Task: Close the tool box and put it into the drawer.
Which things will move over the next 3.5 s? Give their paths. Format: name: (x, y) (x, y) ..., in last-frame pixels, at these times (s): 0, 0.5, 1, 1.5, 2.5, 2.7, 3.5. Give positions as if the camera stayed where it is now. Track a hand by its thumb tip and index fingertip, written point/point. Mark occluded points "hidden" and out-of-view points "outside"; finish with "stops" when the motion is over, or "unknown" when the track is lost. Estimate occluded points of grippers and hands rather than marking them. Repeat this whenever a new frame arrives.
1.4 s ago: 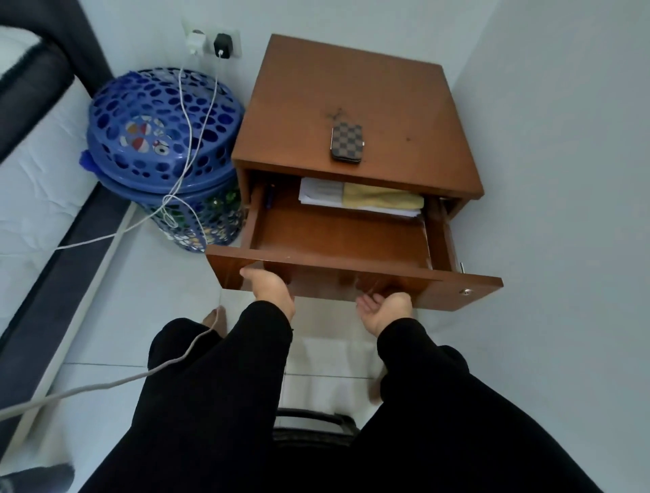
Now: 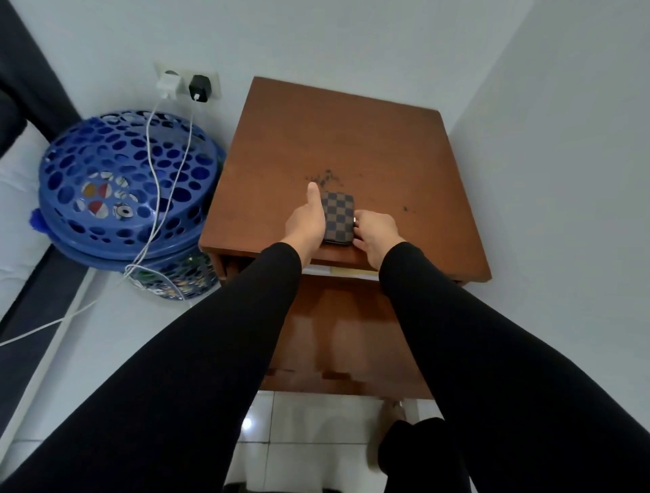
small checkered tool case: (338, 219) (334, 264) (330, 326) (322, 324) (322, 342) stops
left hand: (311, 178)/(326, 211) (298, 212)/(318, 246) (294, 274)/(320, 303) (292, 280)/(300, 303) (264, 284)/(273, 309) (244, 296)/(259, 316) (237, 322)/(215, 338)
right hand: (357, 220)/(352, 221) (355, 253)/(348, 255) (353, 310)/(345, 312) (346, 308)/(336, 317) (368, 302)/(364, 317) (383, 317)/(372, 326) (407, 349)/(405, 356)

